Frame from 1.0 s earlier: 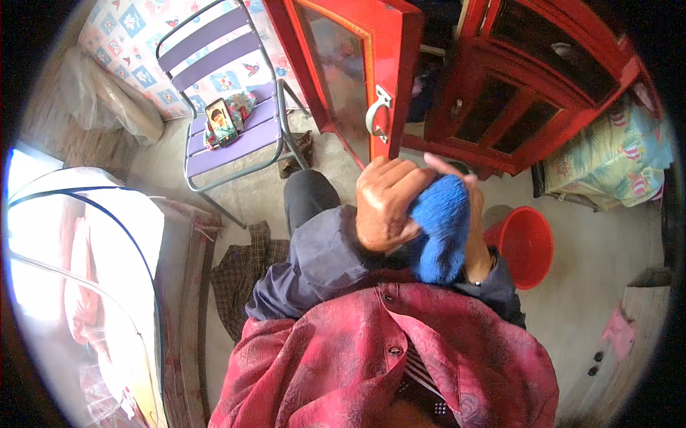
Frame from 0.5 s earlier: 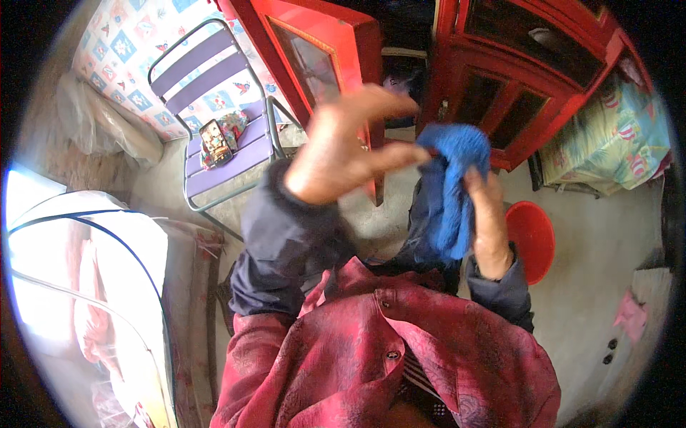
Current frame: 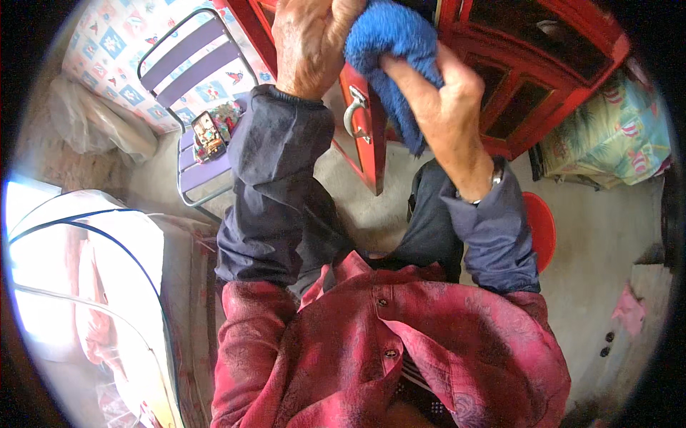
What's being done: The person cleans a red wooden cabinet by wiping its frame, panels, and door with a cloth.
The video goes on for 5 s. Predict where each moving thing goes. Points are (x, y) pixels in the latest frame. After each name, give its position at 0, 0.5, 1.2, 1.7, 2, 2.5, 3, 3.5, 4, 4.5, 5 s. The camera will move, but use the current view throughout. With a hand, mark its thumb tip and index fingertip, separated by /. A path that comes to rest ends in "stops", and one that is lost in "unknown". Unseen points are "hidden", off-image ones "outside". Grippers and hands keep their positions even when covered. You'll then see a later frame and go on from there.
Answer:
blue cloth: (392, 53) (378, 157) (376, 170) (388, 186) (388, 193) (385, 170) (391, 193) (391, 152) (370, 215) (379, 211) (367, 219)
red wooden cabinet door with metal handle: (348, 91) (361, 78) (365, 90) (365, 103) (368, 101) (369, 97) (369, 107) (371, 103) (354, 105) (363, 108) (368, 102)
left hand: outside outside outside outside outside outside outside outside outside (312, 9)/outside (312, 19)/(369, 15)
right hand: (383, 64)/(389, 42) (372, 162)/(384, 140) (377, 161)/(371, 170) (401, 158)/(380, 169) (399, 169)/(379, 184) (398, 140)/(376, 152) (396, 171)/(389, 179) (390, 145)/(385, 152) (370, 207)/(381, 213) (375, 203)/(385, 203) (364, 204)/(374, 208)

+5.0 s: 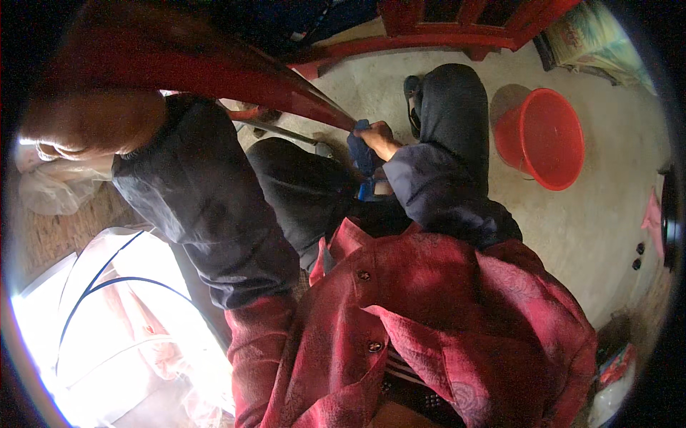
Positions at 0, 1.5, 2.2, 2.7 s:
blue cloth: (361, 148) (360, 143) (344, 130) (293, 91)
red wooden cabinet door with metal handle: (225, 66) (210, 118) (218, 101) (197, 85)
right hand: (352, 133)/(365, 133) (350, 121)/(350, 127) (329, 105)/(331, 116) (291, 104)/(292, 81)

